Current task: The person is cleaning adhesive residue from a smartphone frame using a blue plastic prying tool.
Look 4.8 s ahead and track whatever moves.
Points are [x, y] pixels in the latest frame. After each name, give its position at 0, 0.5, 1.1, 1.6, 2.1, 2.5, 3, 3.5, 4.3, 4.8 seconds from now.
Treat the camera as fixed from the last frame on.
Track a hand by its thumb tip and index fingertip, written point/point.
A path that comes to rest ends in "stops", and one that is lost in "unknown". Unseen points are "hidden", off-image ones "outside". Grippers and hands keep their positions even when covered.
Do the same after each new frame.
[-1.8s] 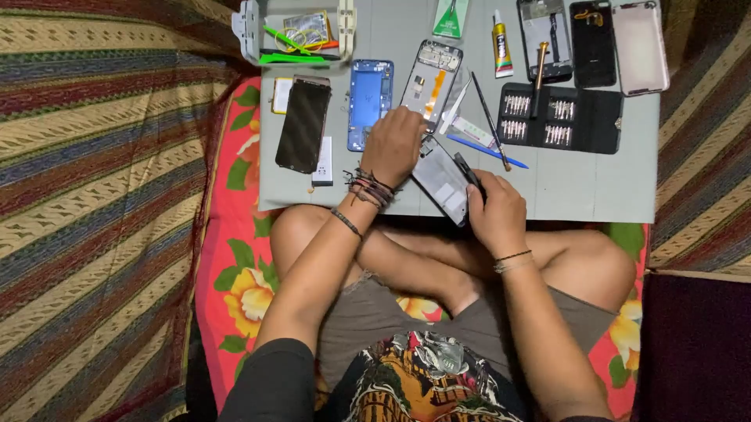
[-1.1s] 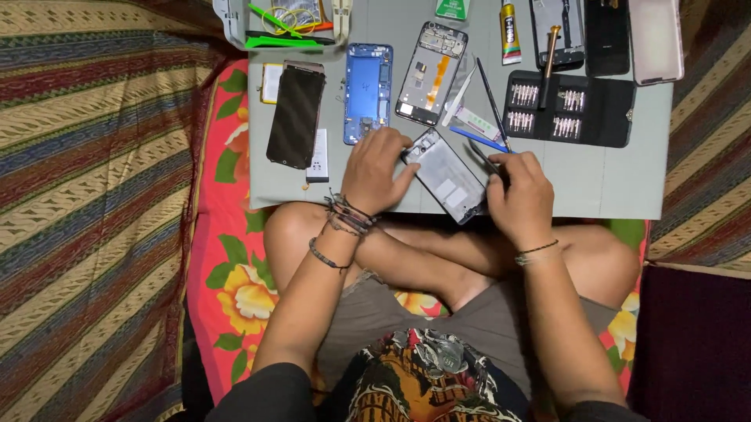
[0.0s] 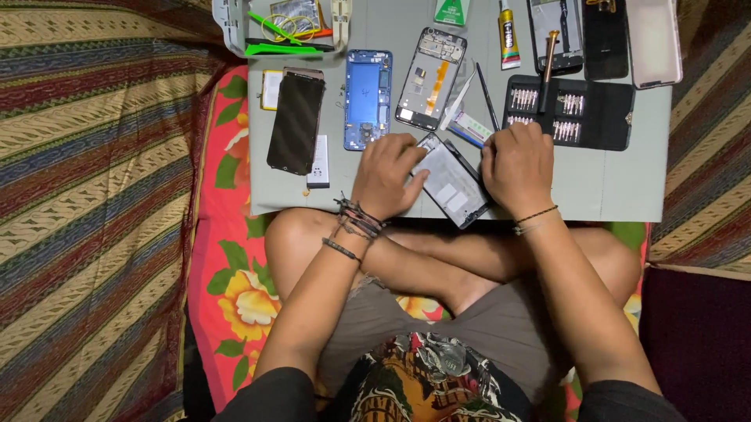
black and gray phone frame with white stickers: [449, 182] [453, 187] [449, 193] [453, 194] [443, 177] [449, 166] [425, 170] [406, 169] [425, 181] [428, 186]
blue plastic prying tool: [472, 141] [568, 124] [502, 171] [540, 239] [491, 239] [483, 249] [474, 268] [495, 279] [509, 272] [480, 249]
left hand: [430, 170]/[424, 152] [455, 196]/[468, 166] [440, 216]/[447, 159] [444, 217]/[445, 163] [446, 192]/[430, 153] [454, 177]/[394, 113] [397, 167]/[429, 139] [378, 184]/[405, 130] [403, 180]/[417, 141] [415, 181]/[418, 155]
right hand: [489, 150]/[493, 148] [567, 138]/[565, 137] [496, 183]/[503, 179] [517, 195]/[498, 192] [471, 208]/[470, 198] [467, 209]/[469, 203] [451, 228]/[449, 214] [466, 230]/[464, 224] [473, 213]/[467, 215] [452, 210]/[457, 185]

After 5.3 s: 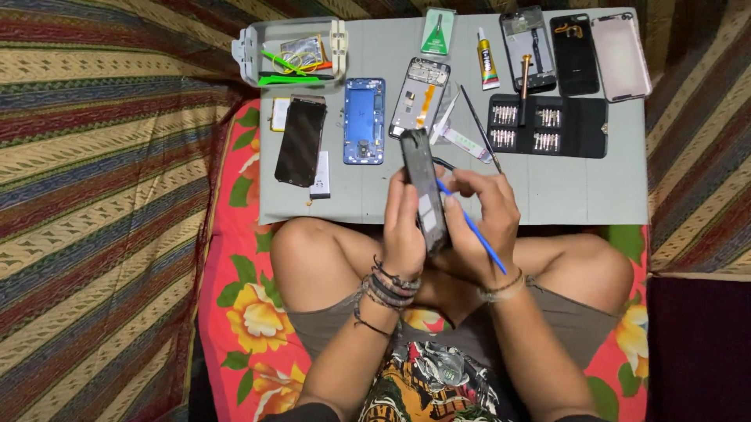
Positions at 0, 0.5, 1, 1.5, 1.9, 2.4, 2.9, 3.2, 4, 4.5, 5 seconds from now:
black and gray phone frame with white stickers: [425, 191] [430, 200] [431, 206] [435, 210] [439, 209] [427, 201] [397, 174] [395, 167] [432, 208] stops
blue plastic prying tool: [473, 227] [490, 221] [488, 230] [485, 215] [481, 212] [474, 230] [478, 274] [484, 274] [497, 231] [492, 226] [493, 225]
left hand: [409, 186]/[423, 163] [400, 196]/[424, 174] [404, 206]/[425, 182] [414, 212]/[435, 186] [420, 210]/[440, 184] [415, 199]/[435, 171] [366, 175]/[394, 143] [361, 170]/[392, 134] [397, 213]/[427, 194] stops
right hand: [449, 195]/[455, 173] [465, 181]/[471, 164] [464, 184]/[461, 177] [468, 173]/[467, 165] [468, 168]/[465, 166] [454, 187]/[454, 188] [453, 234]/[455, 229] [458, 234]/[462, 229] [473, 183]/[471, 184] stops

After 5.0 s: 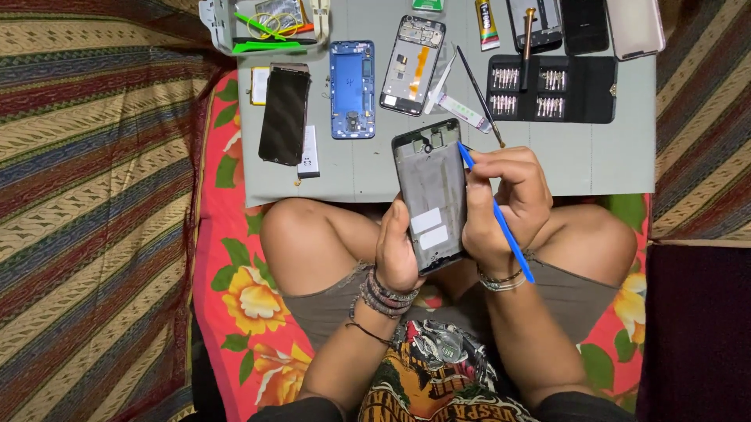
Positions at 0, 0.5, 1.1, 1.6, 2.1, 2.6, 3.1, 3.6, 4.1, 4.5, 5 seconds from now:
blue plastic prying tool: [498, 213] [492, 210] [482, 210] [483, 207] [473, 212] [474, 216] [486, 220] [481, 217] [481, 218] [482, 219] [478, 223]
right hand: [477, 161]/[475, 172] [471, 159]/[469, 172] [467, 159]/[459, 169] [468, 159]/[464, 172] [461, 164]/[452, 177] [460, 171]/[454, 183] [474, 167]/[467, 182] [467, 170]/[462, 189] [463, 170]/[460, 187] [468, 174]/[471, 189] [463, 179]/[464, 191]

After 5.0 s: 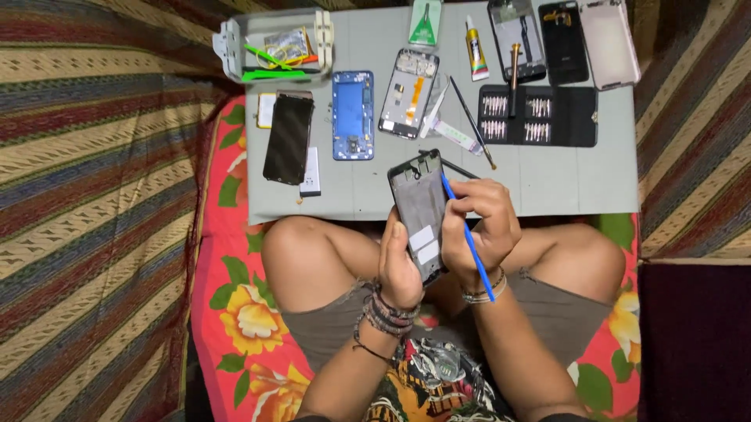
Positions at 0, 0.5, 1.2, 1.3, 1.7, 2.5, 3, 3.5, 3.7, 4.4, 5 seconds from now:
left hand: [398, 224]/[415, 194] [391, 219]/[417, 197] [387, 228]/[408, 200] [385, 225]/[403, 194] [382, 226]/[401, 197] [378, 224]/[404, 198] [396, 228]/[419, 205] [389, 214]/[417, 194] [400, 222]/[427, 197] [385, 226]/[410, 195] [387, 226]/[413, 193]
right hand: [454, 196]/[454, 207] [454, 191]/[448, 205] [460, 186]/[458, 200] [458, 192]/[457, 207] [457, 198]/[450, 212] [454, 202]/[447, 217] [459, 190]/[446, 204] [448, 201]/[437, 211] [458, 187]/[448, 199] [459, 184]/[453, 194] [447, 203]/[441, 213]

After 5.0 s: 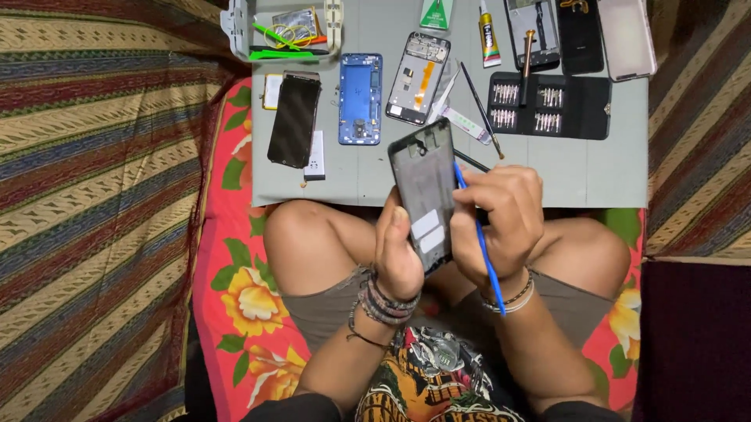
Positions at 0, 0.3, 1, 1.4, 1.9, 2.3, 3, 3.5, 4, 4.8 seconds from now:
black and gray phone frame with white stickers: [425, 197] [431, 201] [442, 198] [442, 197] [444, 203] [424, 194] [430, 208] [429, 204] [427, 208] [426, 212]
blue plastic prying tool: [481, 238] [480, 230] [480, 228] [477, 234] [480, 220] [494, 232] [494, 230] [495, 226] [490, 225] [498, 236]
left hand: [397, 210]/[426, 178] [410, 215]/[432, 178] [427, 226]/[437, 178] [431, 224]/[445, 179] [428, 224]/[443, 181] [391, 205]/[412, 168] [396, 213]/[419, 185] [395, 210]/[416, 183] [398, 213]/[417, 184] [392, 219]/[415, 192]
right hand: [462, 188]/[454, 198] [463, 180]/[453, 189] [465, 179]/[455, 188] [463, 180]/[452, 192] [463, 175]/[456, 187] [472, 182]/[467, 195] [471, 176]/[469, 194] [478, 173]/[475, 191] [473, 176]/[468, 196] [480, 183]/[477, 201]

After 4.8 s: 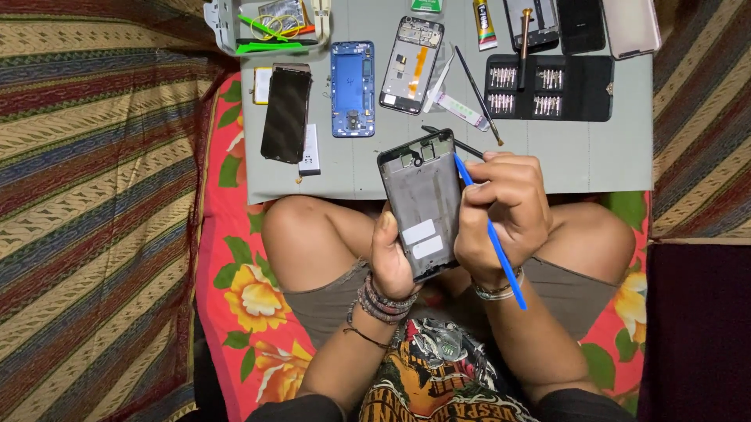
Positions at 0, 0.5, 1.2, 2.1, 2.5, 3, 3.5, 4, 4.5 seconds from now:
blue plastic prying tool: [492, 232] [503, 233] [487, 226] [477, 223] [470, 226] stops
right hand: [472, 178]/[470, 197] [472, 179]/[473, 200] [467, 178]/[464, 196] [459, 175]/[456, 196] [454, 177]/[447, 198] [453, 183]/[447, 202] [452, 187]/[448, 205] [457, 180]/[447, 200] [450, 183]/[445, 203]

